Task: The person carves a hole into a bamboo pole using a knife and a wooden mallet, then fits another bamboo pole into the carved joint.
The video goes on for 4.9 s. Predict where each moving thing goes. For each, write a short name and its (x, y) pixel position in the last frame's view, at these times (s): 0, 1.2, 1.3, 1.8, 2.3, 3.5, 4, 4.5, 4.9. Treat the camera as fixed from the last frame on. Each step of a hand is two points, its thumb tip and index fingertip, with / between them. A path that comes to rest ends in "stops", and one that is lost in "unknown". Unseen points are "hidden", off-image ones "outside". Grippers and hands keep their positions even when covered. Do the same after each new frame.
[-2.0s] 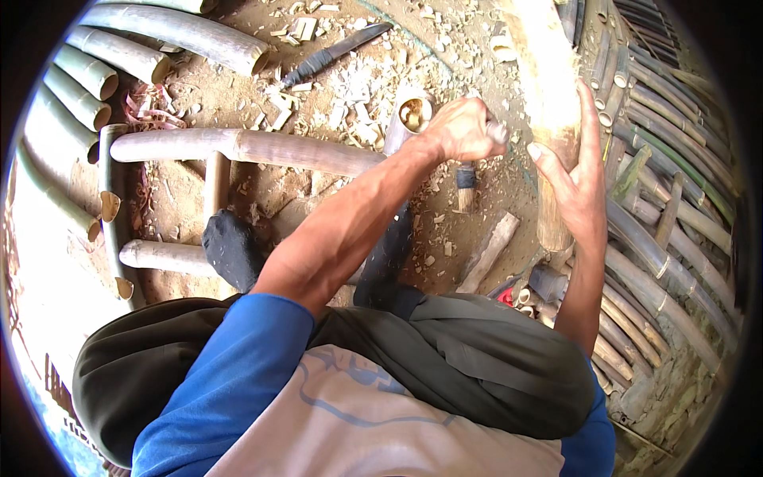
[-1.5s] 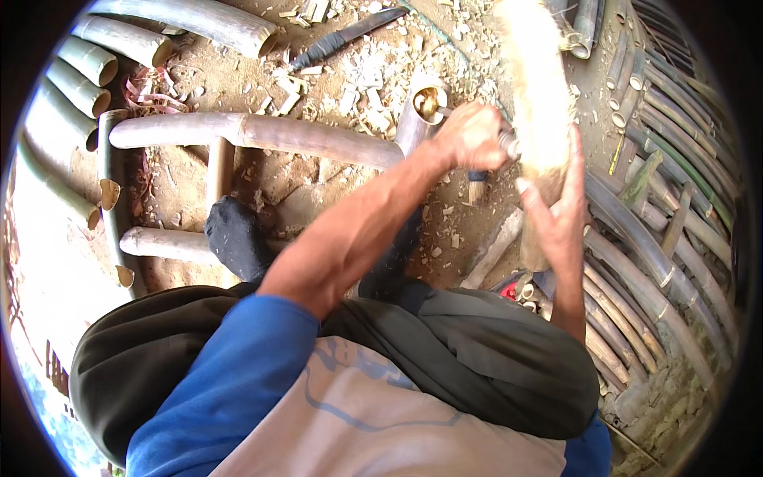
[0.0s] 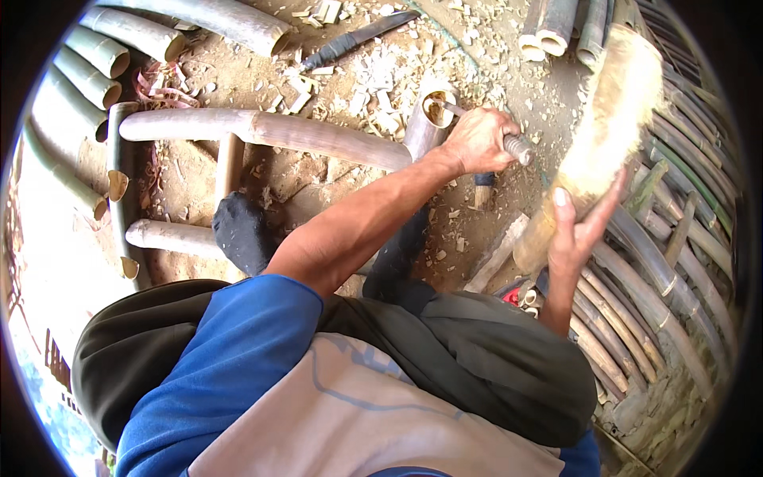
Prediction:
wooden club mallet: (600, 145) (554, 194) (580, 199) (631, 225) (547, 203) (543, 81) (607, 175) (589, 169) (551, 171)
metal chisel: (495, 136) (448, 125) (445, 126) (435, 131) (473, 82) (424, 82) (438, 149) (451, 84) (400, 55)
left hand: (518, 155)/(511, 145) (500, 154)/(493, 139) (494, 151)/(488, 140) (483, 153)/(480, 143) (531, 118)/(510, 115) (486, 108)/(478, 106) (483, 156)/(479, 145) (503, 92)/(499, 94) (464, 57)/(458, 64)
right hand: (562, 189)/(619, 165) (515, 209)/(558, 195) (538, 220)/(578, 202) (560, 233)/(608, 219) (512, 225)/(545, 207) (515, 150)/(553, 100) (548, 215)/(603, 182) (534, 208)/(585, 180) (496, 206)/(541, 188)

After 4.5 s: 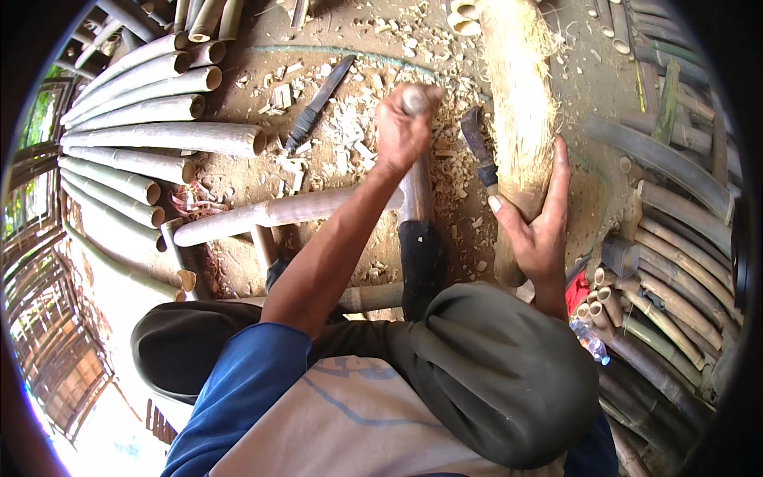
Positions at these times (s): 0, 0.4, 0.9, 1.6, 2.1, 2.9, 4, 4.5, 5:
wooden club mallet: (522, 131) (512, 149) (439, 157) (445, 200) stops
metal chisel: (414, 103) (353, 103) (503, 175) (492, 152) hidden hidden hidden hidden hidden
long dark grey bamboo pole: (157, 136) (157, 136) (157, 136) (157, 136) (157, 136) (123, 146) (138, 133) outside hidden
left hand: (437, 93)/(440, 95) (379, 87)/(383, 93) (494, 182)/(511, 159) (411, 120)/(412, 117) (413, 84)/(408, 70) (196, 178)/(196, 171) (245, 128)/(255, 116) unknown
right hand: (504, 198)/(554, 138) (482, 208)/(529, 166) (505, 187)/(483, 179) (458, 180)/(459, 179) (431, 203)/(431, 199) (244, 145)/(227, 110) (465, 236)/(482, 185) (409, 149)/(402, 106) (424, 148)/(412, 120)

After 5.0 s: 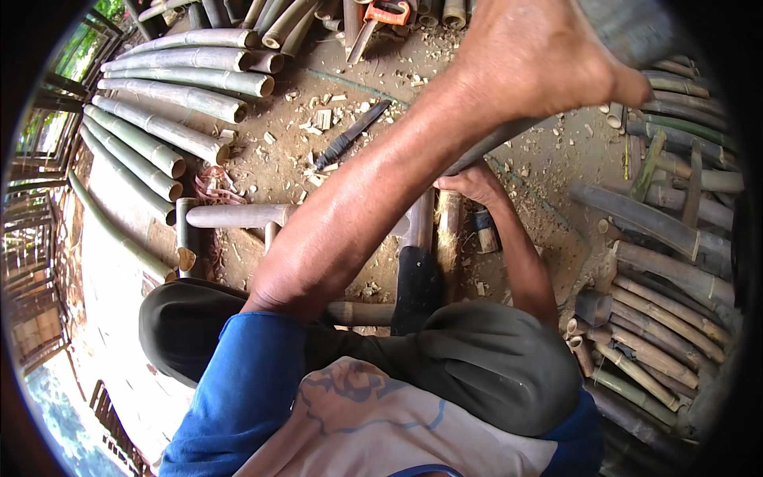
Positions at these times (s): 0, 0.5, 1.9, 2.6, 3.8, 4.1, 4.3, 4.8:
curved knife with black-wrapped wooden handle: (483, 221) hidden hidden hidden (481, 204) (469, 180) (451, 180) (463, 164)
long dark grey bamboo pole: (602, 42) (514, 92) outside (255, 126) (268, 127) stops
left hand: (645, 95)/(626, 11) (646, 129)/(630, 63) outside (299, 121)/(310, 129) (465, 165)/(475, 138) (505, 239)/(538, 209) (471, 230)/(502, 207) (478, 174)/(496, 140)
right hand: (438, 184)/(433, 160) (437, 184)/(452, 153) (443, 180)/(474, 148) (522, 272)/(540, 239) (479, 222)/(489, 206) (471, 229)/(476, 215) (464, 216)/(469, 207) (469, 162)/(475, 164)

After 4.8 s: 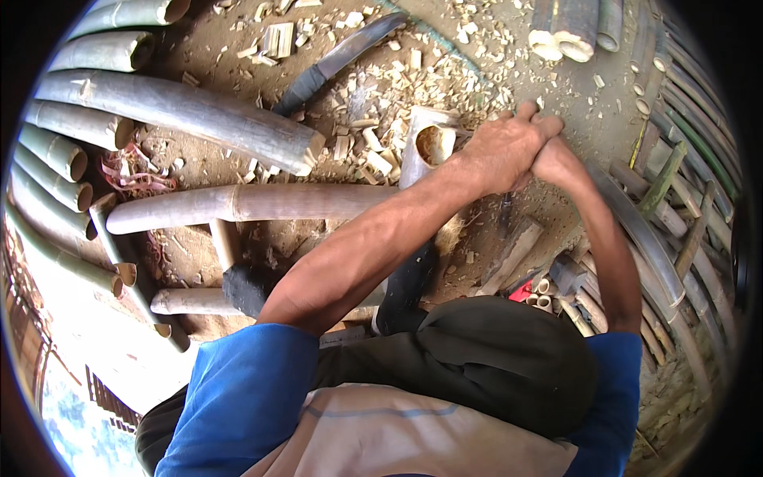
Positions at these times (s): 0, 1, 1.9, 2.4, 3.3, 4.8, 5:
curved knife with black-wrapped wooden handle: (501, 148) (535, 164) (476, 185) (459, 181) (425, 243) (399, 194) (406, 214)
left hand: (512, 159)/(550, 127) (468, 238)/(472, 209) (480, 215)/(527, 159) (486, 216)/(525, 145) (460, 211)/(496, 156) (346, 213)/(349, 201) (360, 251)/(355, 232)
right hand: (502, 135)/(502, 131) (527, 165)/(517, 155) (463, 207)/(461, 182) (480, 202)/(472, 173) (421, 186)/(412, 171) (425, 178)/(393, 183) (431, 183)/(406, 195)

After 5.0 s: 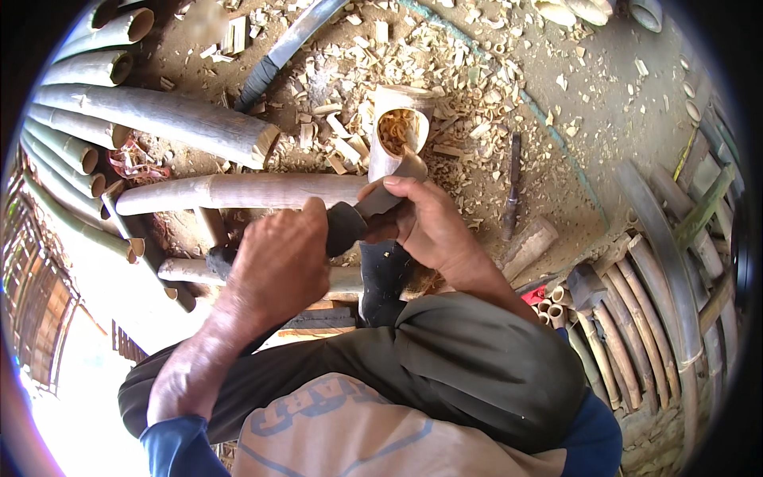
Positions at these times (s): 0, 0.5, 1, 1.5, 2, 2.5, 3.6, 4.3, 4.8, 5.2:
curved knife with black-wrapped wooden handle: (361, 212) (363, 211) (371, 213) (405, 227) (358, 157) (364, 148) hidden (465, 144) (444, 127) (463, 125)
left hand: (305, 250)/(303, 230) (307, 239)/(305, 224) (323, 256)/(316, 237) (408, 277)/(377, 243) (304, 193)/(291, 184) (312, 166)/(311, 150) (389, 167)/(383, 173) (481, 207)/(521, 182) (499, 155)/(545, 108) (505, 173)/(558, 149)
right hand: (395, 178)/(366, 189) (394, 179)/(367, 194) (400, 175)/(374, 190) (414, 184)/(403, 202) (382, 121)/(365, 132) (391, 129)/(368, 134) (415, 126)/(392, 122) (484, 148)/(479, 145) (507, 124)/(505, 116) (500, 124)/(508, 122)

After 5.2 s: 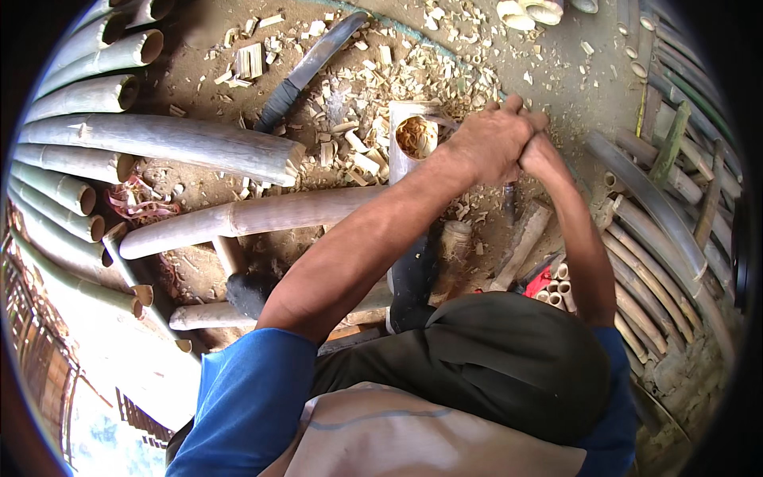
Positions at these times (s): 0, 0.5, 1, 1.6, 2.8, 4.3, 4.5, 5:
curved knife with black-wrapped wooden handle: (460, 128) (444, 121) (454, 113) (464, 165) (474, 194) (349, 161) (384, 212) (376, 182)
left hand: (504, 158)/(540, 129) (468, 112)/(469, 39) (472, 117)/(476, 39) (509, 193)/(510, 119) (488, 218)/(513, 145) (300, 197)/(308, 165) (364, 248)/(349, 231) (327, 189)/(330, 180)
right hand: (490, 121)/(494, 120) (472, 99)/(474, 93) (470, 90)/(464, 79) (479, 181)/(469, 156) (452, 194)/(453, 162) (387, 152)/(364, 162) (406, 173)/(390, 188) (408, 160)/(378, 174)

